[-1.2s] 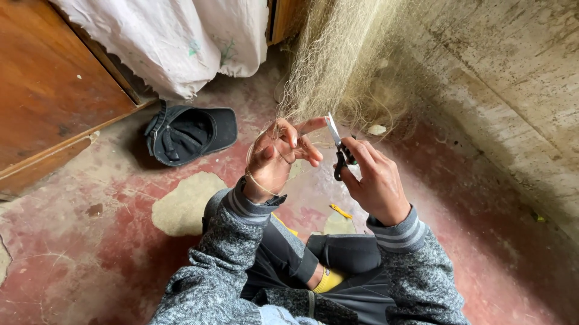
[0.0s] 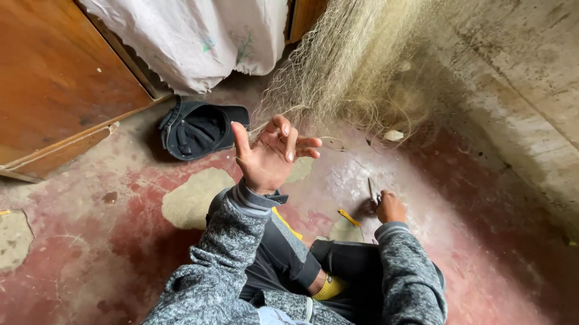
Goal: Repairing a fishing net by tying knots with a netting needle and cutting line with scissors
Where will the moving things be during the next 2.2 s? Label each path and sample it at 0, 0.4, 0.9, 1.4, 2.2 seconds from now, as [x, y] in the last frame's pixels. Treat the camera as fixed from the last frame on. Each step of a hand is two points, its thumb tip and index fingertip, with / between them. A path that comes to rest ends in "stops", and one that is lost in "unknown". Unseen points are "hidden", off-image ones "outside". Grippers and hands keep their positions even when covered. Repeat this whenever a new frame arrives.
yellow netting needle: [348, 218] [345, 211] [339, 200] [330, 151] [320, 141]
left hand: [229, 126]/[282, 133] [236, 125]/[279, 129] [232, 130]/[276, 133] [239, 125]/[279, 132] [242, 129]/[280, 137]
right hand: [379, 204]/[382, 197] [351, 218]/[352, 206] [345, 207]/[346, 200] [335, 164]/[329, 163] [322, 157]/[318, 158]

